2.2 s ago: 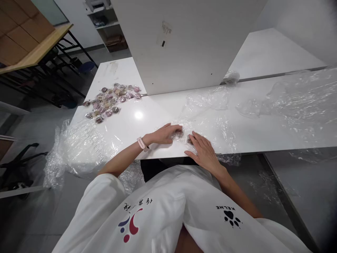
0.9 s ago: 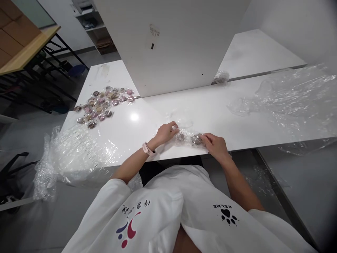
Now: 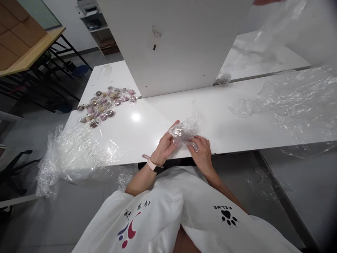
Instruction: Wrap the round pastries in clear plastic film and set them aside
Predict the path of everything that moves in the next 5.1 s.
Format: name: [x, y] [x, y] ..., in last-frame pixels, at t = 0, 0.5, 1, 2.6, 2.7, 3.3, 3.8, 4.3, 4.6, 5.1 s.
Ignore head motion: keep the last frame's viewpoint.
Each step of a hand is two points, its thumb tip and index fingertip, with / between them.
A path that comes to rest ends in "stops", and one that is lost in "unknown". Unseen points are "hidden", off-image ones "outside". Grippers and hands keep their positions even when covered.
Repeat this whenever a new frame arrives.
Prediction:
clear plastic film sheet: [185, 131] [192, 159] [179, 149] hidden hidden hidden hidden hidden hidden hidden
clear plastic film sheet: hidden hidden hidden [261, 12] [240, 13] [169, 147] [163, 161] [169, 142] [169, 138] [169, 138]
dark round pastry: hidden hidden hidden hidden hidden [106, 116] [106, 116] [106, 116] [106, 116] [137, 125]
left hand: [177, 130]/[179, 123] [185, 149]/[186, 150] [180, 141]/[178, 143] [165, 145]/[165, 140] [165, 143]/[165, 139] [159, 133]/[159, 128] [166, 132]/[173, 130] [122, 130]/[118, 122] [110, 129]/[112, 124] [116, 114]/[114, 112]
right hand: [191, 145]/[190, 141] [188, 146]/[181, 142] [185, 156]/[178, 143] [234, 63]/[232, 64] [208, 94]/[202, 95] [160, 204]/[162, 208] [219, 191]/[186, 172] [198, 131]/[196, 122] [199, 129]/[198, 120] [199, 129]/[198, 120]

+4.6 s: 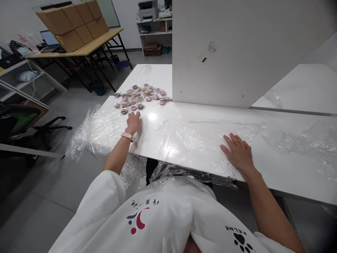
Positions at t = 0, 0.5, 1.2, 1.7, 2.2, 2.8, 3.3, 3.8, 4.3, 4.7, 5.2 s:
clear plastic film sheet: [195, 148] [195, 148] [195, 148] [209, 141] [204, 139] [210, 133] [207, 141] [208, 146] [208, 146] [212, 147] [224, 148]
tan round pastry: [134, 124] [134, 124] [134, 124] [134, 124] [134, 124] [193, 147] [188, 151] [188, 150] [185, 148] [186, 147] hidden
dark round pastry: [141, 106] [165, 122] [207, 150] [206, 150] [206, 150] [205, 148] [201, 152] [199, 153] hidden hidden hidden
left hand: [137, 119]/[140, 115] [146, 107]/[144, 105] [203, 170]/[214, 159] [197, 186]/[199, 173] [170, 143]/[172, 144] [194, 151]/[198, 142] [187, 150]/[185, 143] [184, 145]/[183, 147] [174, 160]/[175, 163] [177, 142]/[176, 143] [197, 161]/[202, 150]
right hand: [223, 146]/[224, 137] [223, 146]/[224, 137] [229, 136]/[230, 127] [217, 175]/[210, 171] [211, 141]/[209, 141] [207, 154]/[205, 144] [208, 151]/[206, 148] [208, 152]/[214, 160] [196, 158]/[192, 154] [197, 158]/[193, 155] [229, 171]/[230, 164]

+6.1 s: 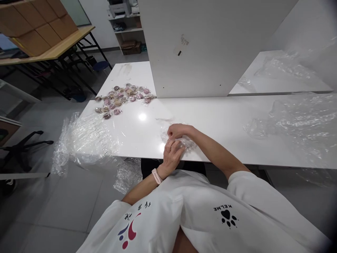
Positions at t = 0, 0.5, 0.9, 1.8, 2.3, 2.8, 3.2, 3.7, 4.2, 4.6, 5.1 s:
clear plastic film sheet: [179, 139] [182, 130] [176, 128] [182, 136] [209, 131] [225, 105] [237, 86] stops
clear plastic film sheet: hidden hidden hidden hidden hidden [293, 115] [301, 120] [200, 138] [185, 140] [200, 134] [201, 132]
left hand: [181, 149]/[185, 148] [181, 134]/[179, 131] [175, 137]/[174, 123] [178, 127]/[179, 130] [177, 142]/[177, 136] [169, 146]/[170, 139] [169, 146]/[169, 140] [161, 131]/[164, 132] [158, 126]/[157, 119] [136, 123]/[124, 117] [145, 121]/[143, 117]
right hand: [170, 139]/[174, 139] [191, 139]/[190, 133] [187, 130]/[187, 130] [185, 133]/[182, 137] [216, 124]/[216, 128] [226, 85]/[232, 77] [248, 123]/[253, 119] [176, 164]/[169, 156] [208, 156]/[204, 145] [222, 131]/[220, 128] [221, 130]/[217, 124]

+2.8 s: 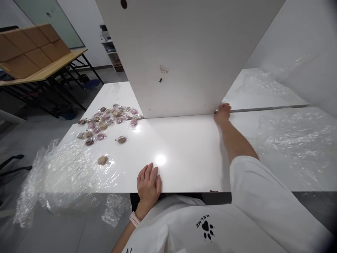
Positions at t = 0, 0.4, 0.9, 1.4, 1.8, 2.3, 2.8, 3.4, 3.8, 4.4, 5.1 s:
clear plastic film sheet: [213, 126] [222, 106] stops
clear plastic film sheet: [279, 137] [289, 144] [187, 175] [174, 169] [191, 156] [192, 154] [199, 158] [199, 158] [195, 155] [197, 153] [194, 155]
tan round pastry: [103, 160] [103, 160] [103, 160] [103, 160] hidden hidden hidden hidden hidden [181, 166] [181, 169]
brown round pastry: [122, 140] [122, 140] [122, 140] [122, 140] [122, 140] [125, 145] [123, 142] [152, 157] [185, 175] [187, 166] [186, 167]
left hand: [157, 176]/[158, 168] [158, 176]/[158, 168] [146, 163]/[152, 160] [145, 154]/[144, 145] [121, 150]/[108, 144] [131, 147]/[130, 141] [124, 147]/[127, 143] [182, 175]/[190, 172] [180, 181]/[189, 174] unknown
right hand: [211, 106]/[216, 98] [238, 146]/[242, 140] [161, 211]/[154, 198] [201, 186]/[195, 171] [213, 155]/[211, 150] [212, 154]/[208, 145] [165, 167]/[162, 156] [207, 145]/[201, 139] [187, 205]/[180, 197] [184, 155]/[185, 154] [229, 163]/[233, 154]

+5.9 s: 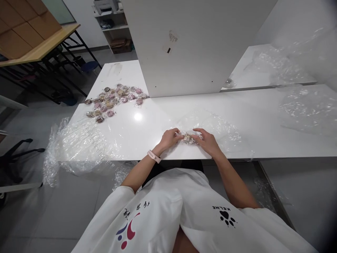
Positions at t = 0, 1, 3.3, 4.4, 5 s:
clear plastic film sheet: [203, 132] [206, 142] [181, 135] [181, 144] [196, 142]
left hand: [184, 137]/[181, 136] [180, 133]/[175, 136] [188, 139]/[189, 138] [179, 131]/[188, 135] [194, 150]/[192, 129]
right hand: [192, 135]/[193, 131] [188, 138]/[186, 134] [186, 150]/[180, 142] [186, 146]/[183, 139] [198, 144]/[193, 143]

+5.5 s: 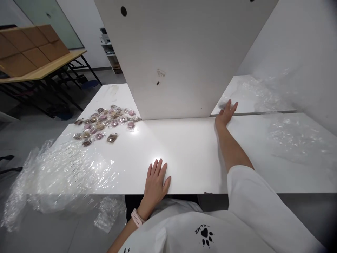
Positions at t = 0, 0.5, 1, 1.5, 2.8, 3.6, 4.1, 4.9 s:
clear plastic film sheet: [223, 105] [217, 112] stops
clear plastic film sheet: [298, 139] [298, 139] [233, 161] [174, 168] [187, 165] [187, 165] [187, 165] [183, 168]
brown pastry in square packet: [112, 138] [112, 138] [112, 138] [112, 138] [114, 137] [136, 128] [180, 180] [172, 177]
pink round pastry: [131, 125] [131, 125] [131, 125] [131, 125] [131, 125] [137, 124] [184, 175] [179, 173]
left hand: [168, 177]/[168, 164] [168, 176]/[168, 163] [166, 171]/[165, 159] [162, 185]/[157, 166] [115, 140]/[115, 135] [137, 132]/[138, 125] [182, 185]/[183, 168] [143, 191]/[149, 192]
right hand: [222, 113]/[229, 102] [261, 133]/[275, 126] [181, 182]/[181, 169] [184, 149]/[186, 148] [168, 171]/[165, 160] [165, 175]/[166, 155] [187, 162]/[186, 150] [179, 191]/[171, 183]

